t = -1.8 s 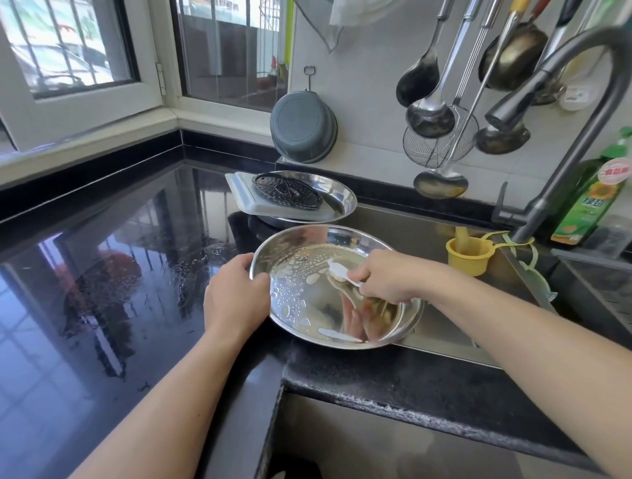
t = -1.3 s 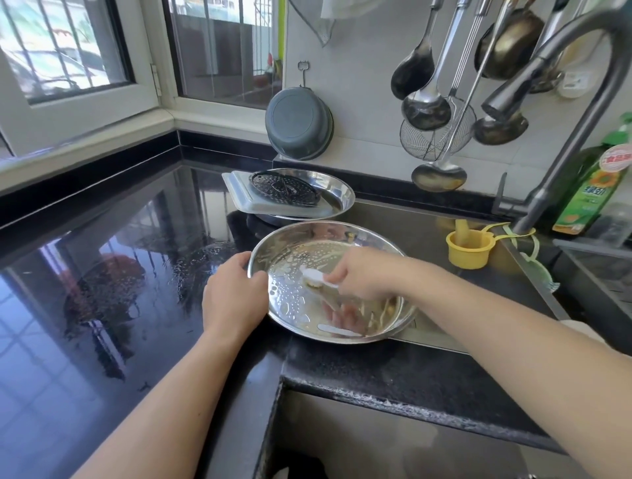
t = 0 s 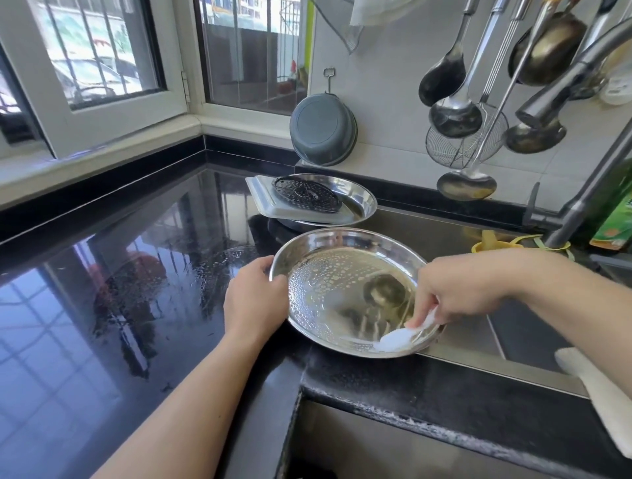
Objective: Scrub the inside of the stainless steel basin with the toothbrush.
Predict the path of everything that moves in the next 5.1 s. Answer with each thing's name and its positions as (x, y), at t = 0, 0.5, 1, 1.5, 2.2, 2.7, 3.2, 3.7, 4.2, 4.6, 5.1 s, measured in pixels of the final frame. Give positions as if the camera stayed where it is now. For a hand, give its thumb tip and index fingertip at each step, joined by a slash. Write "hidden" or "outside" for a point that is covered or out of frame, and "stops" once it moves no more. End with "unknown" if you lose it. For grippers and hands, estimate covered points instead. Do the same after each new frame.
white toothbrush: (413, 333) (340, 277) (367, 285) (377, 302) (348, 281) (359, 294) (339, 266) (349, 289) (367, 304) (369, 298) (412, 267)
left hand: (278, 278)/(297, 274) (284, 277)/(303, 271) (283, 275)/(301, 270) (286, 274)/(303, 268) (286, 272)/(300, 264) (286, 271)/(298, 265) (283, 271)/(294, 262) (280, 275)/(292, 266) (282, 272)/(294, 269) (280, 284)/(284, 246) (315, 270)/(306, 243)
right hand: (432, 318)/(404, 327) (366, 275)/(342, 275) (395, 281)/(365, 283) (405, 292)/(377, 296) (374, 280)/(351, 281) (383, 294)/(377, 296) (355, 269)/(359, 275) (368, 291)/(379, 302) (393, 304)/(408, 316) (397, 302)/(403, 312) (433, 277)/(437, 292)

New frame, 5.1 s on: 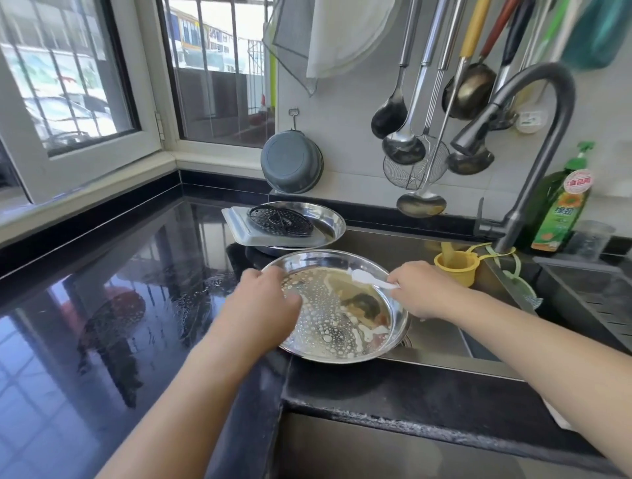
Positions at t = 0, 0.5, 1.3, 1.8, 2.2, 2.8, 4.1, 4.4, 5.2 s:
soapy stainless steel basin: (333, 306) (330, 306) (324, 308) (322, 310) (321, 311) (321, 309) (322, 308) (323, 307) (320, 311)
white toothbrush: (376, 281) (389, 288) (369, 288) (365, 283) (360, 282) (338, 292) (331, 287) (340, 278) (320, 281)
left hand: (288, 291)/(280, 268) (266, 308)/(251, 323) (256, 301)/(250, 300) (260, 308)/(275, 292) (260, 307)/(273, 289) (257, 306)/(272, 292) stops
right hand: (395, 288)/(399, 301) (416, 299)/(409, 303) (394, 297)/(377, 294) (377, 291)/(378, 287) (378, 289)/(374, 284) (362, 296)/(342, 301) (351, 289)/(327, 287) (356, 285)/(349, 283) (334, 284)/(331, 284)

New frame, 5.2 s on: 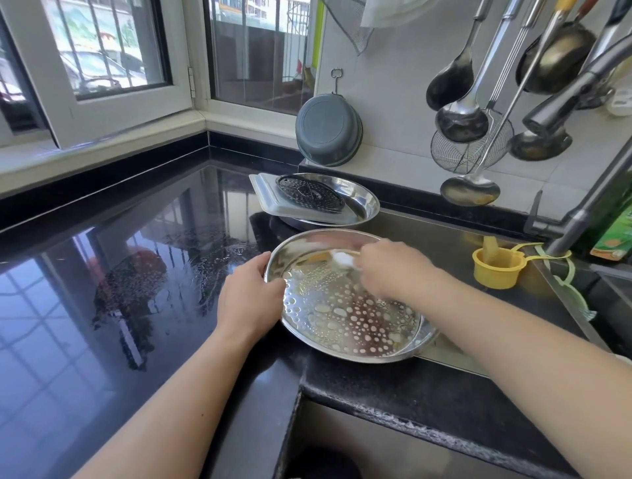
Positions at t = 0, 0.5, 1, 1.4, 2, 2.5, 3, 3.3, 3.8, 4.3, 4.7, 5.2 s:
white toothbrush: (351, 263) (370, 257) (310, 269) (324, 259) (326, 264) (345, 342) (385, 266) (360, 287) (378, 266) (374, 298) (379, 318) (433, 288)
left hand: (283, 281)/(298, 269) (282, 282)/(297, 270) (284, 283)/(300, 269) (284, 283)/(302, 266) (282, 286)/(302, 261) (284, 287)/(306, 258) (284, 285)/(305, 264) (286, 284)/(306, 262) (284, 283)/(305, 262) (287, 280)/(308, 259) (287, 279)/(308, 259) (283, 278)/(302, 264)
right hand: (366, 268)/(362, 267) (386, 267)/(381, 260) (329, 282)/(312, 272) (339, 271)/(336, 266) (343, 274)/(339, 269) (367, 335)/(340, 337) (405, 267)/(397, 270) (388, 288)/(363, 293) (399, 272)/(386, 271) (398, 297)/(367, 298) (409, 317)/(380, 319) (460, 268)/(459, 280)

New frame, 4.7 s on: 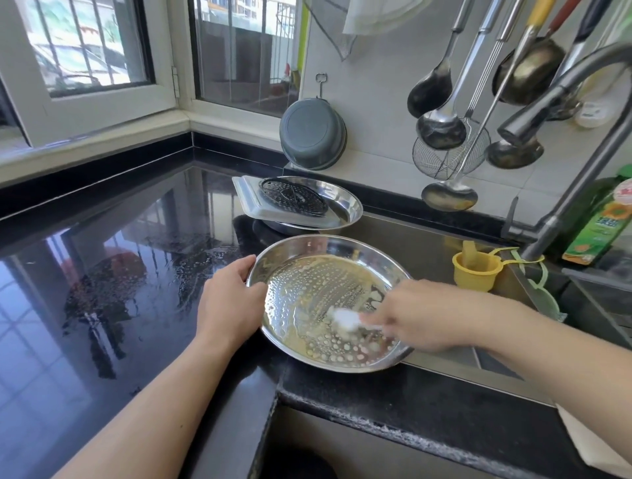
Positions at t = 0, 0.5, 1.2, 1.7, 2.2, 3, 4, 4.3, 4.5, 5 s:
white toothbrush: (357, 322) (410, 292) (387, 266) (411, 281) (372, 246) (343, 237) (345, 235) (383, 244) (347, 234) (365, 238)
left hand: (265, 284)/(287, 264) (262, 283)/(281, 269) (257, 285)/(270, 271) (256, 286)/(270, 270) (263, 279)/(271, 259) (261, 278)/(270, 259) (259, 289)/(274, 260) (262, 291)/(277, 253) (266, 290)/(282, 249) (264, 291)/(281, 255)
right hand: (386, 321)/(359, 323) (435, 273)/(435, 285) (410, 247)/(399, 248) (438, 265)/(454, 266) (388, 222)/(394, 219) (358, 216)/(363, 214) (357, 213)/(359, 205) (393, 222)/(405, 210) (364, 213)/(369, 209) (381, 212)/(383, 208)

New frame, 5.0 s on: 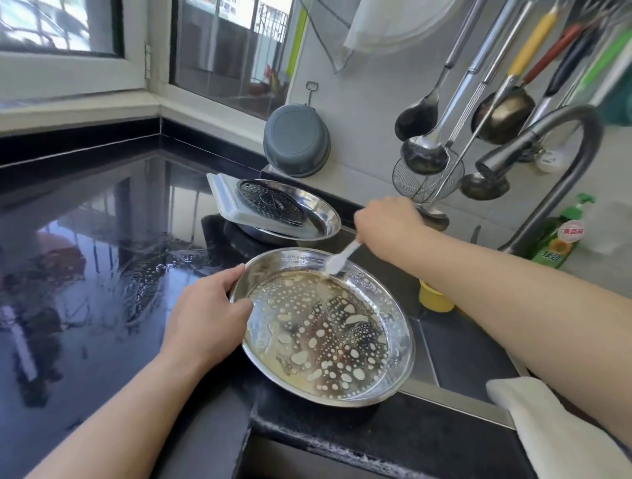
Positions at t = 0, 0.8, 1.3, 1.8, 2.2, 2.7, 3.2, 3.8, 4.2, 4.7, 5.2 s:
soapy stainless steel basin: (322, 327) (324, 331) (326, 331) (328, 330) (328, 329) (333, 332) (334, 332) (333, 335) (330, 333) (343, 326) (340, 325)
white toothbrush: (347, 253) (296, 249) (290, 250) (331, 253) (285, 254) (274, 254) (291, 238) (279, 282) (315, 274) (282, 304) (288, 326)
left hand: (241, 303)/(262, 264) (244, 304)/(265, 264) (243, 304)/(268, 264) (234, 279)/(245, 266) (232, 281)/(251, 286) (240, 286)/(266, 291) (241, 286)/(269, 293) (241, 293)/(273, 286) (244, 290)/(272, 287) (250, 290)/(279, 281) (249, 287)/(279, 281)
right hand: (366, 228)/(367, 224) (315, 220)/(315, 220) (307, 215)/(303, 216) (346, 242)/(361, 228) (302, 232)/(314, 237) (271, 226)/(290, 234) (283, 207)/(292, 216) (296, 266)/(317, 276) (334, 288)/(325, 296) (301, 324)/(305, 340) (319, 332)/(332, 353)

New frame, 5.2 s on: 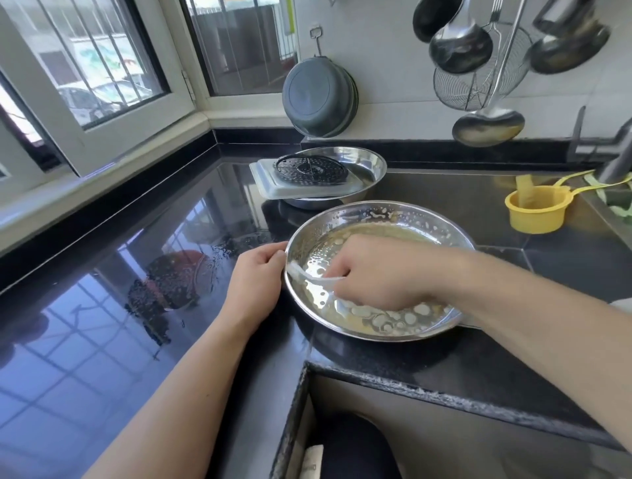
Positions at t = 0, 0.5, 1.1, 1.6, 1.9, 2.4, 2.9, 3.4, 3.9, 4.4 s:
soapy stainless steel basin: (381, 271) (384, 272) (378, 276) (357, 222) (331, 213) (327, 217) (322, 219) (325, 220) (320, 222) (318, 222)
white toothbrush: (312, 278) (317, 291) (313, 269) (310, 251) (371, 290) (409, 244) (399, 219) (384, 206) (380, 190) (386, 188)
left hand: (286, 253)/(309, 241) (285, 253)/(307, 241) (293, 264)/(296, 261) (272, 234)/(270, 254) (260, 231)/(270, 233) (278, 250)/(273, 256) (281, 243)/(283, 238) (290, 242)/(292, 232) (286, 244)/(286, 232) (285, 239)/(285, 229)
right hand: (348, 280)/(357, 296) (345, 291)/(371, 310) (350, 287)/(363, 305) (328, 256)/(307, 252) (396, 302)/(390, 301) (434, 244)/(416, 240) (433, 222)/(412, 223) (417, 203)/(403, 203) (409, 176)/(392, 176) (416, 169)/(386, 177)

